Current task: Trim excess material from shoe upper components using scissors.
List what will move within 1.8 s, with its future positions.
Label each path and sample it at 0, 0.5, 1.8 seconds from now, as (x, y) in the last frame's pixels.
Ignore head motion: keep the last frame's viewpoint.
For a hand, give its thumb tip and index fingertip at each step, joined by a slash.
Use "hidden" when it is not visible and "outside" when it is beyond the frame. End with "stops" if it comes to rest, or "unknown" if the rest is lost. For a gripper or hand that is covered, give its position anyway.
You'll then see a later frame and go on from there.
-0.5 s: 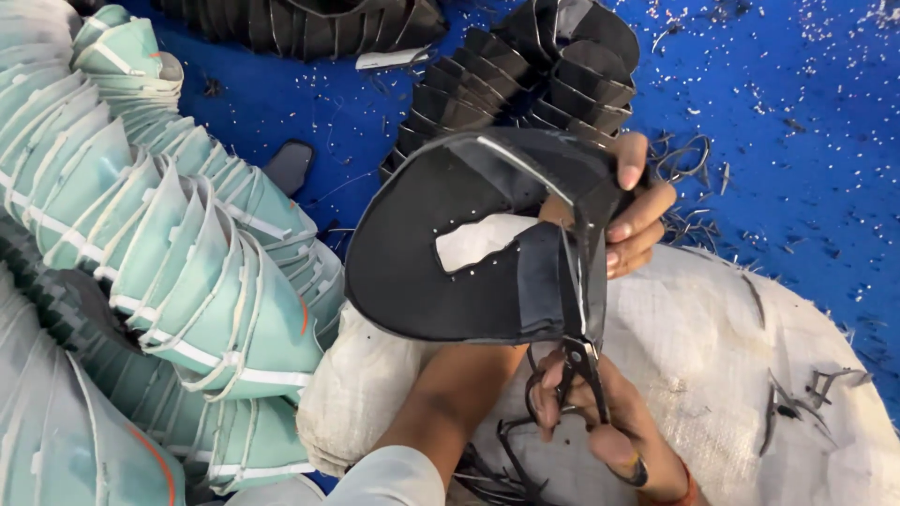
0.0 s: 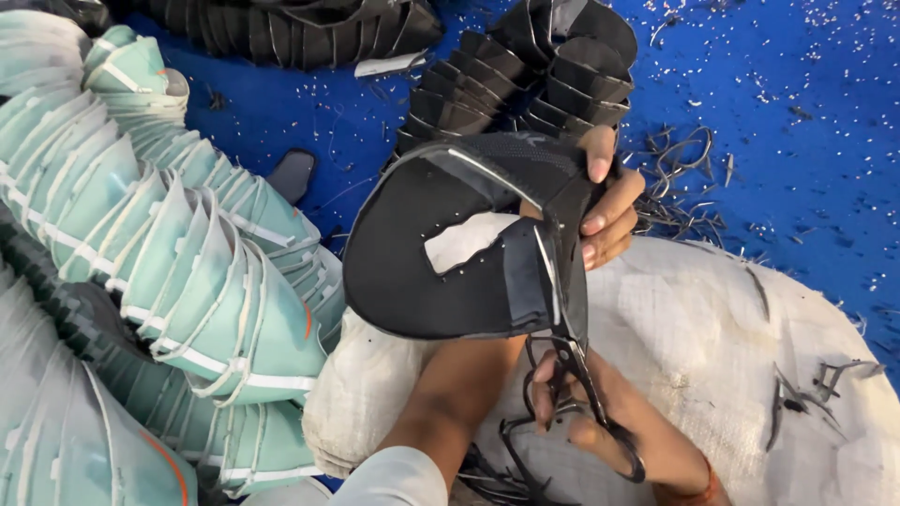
black shoe upper: (471, 236) (463, 233) (422, 185)
black-handled scissors: (570, 354) (591, 342) (617, 344)
left hand: (553, 189)/(598, 176) (576, 186)/(615, 194) (551, 161)/(587, 137)
right hand: (573, 422)/(543, 372) (596, 417)/(563, 366) (636, 414)/(572, 359)

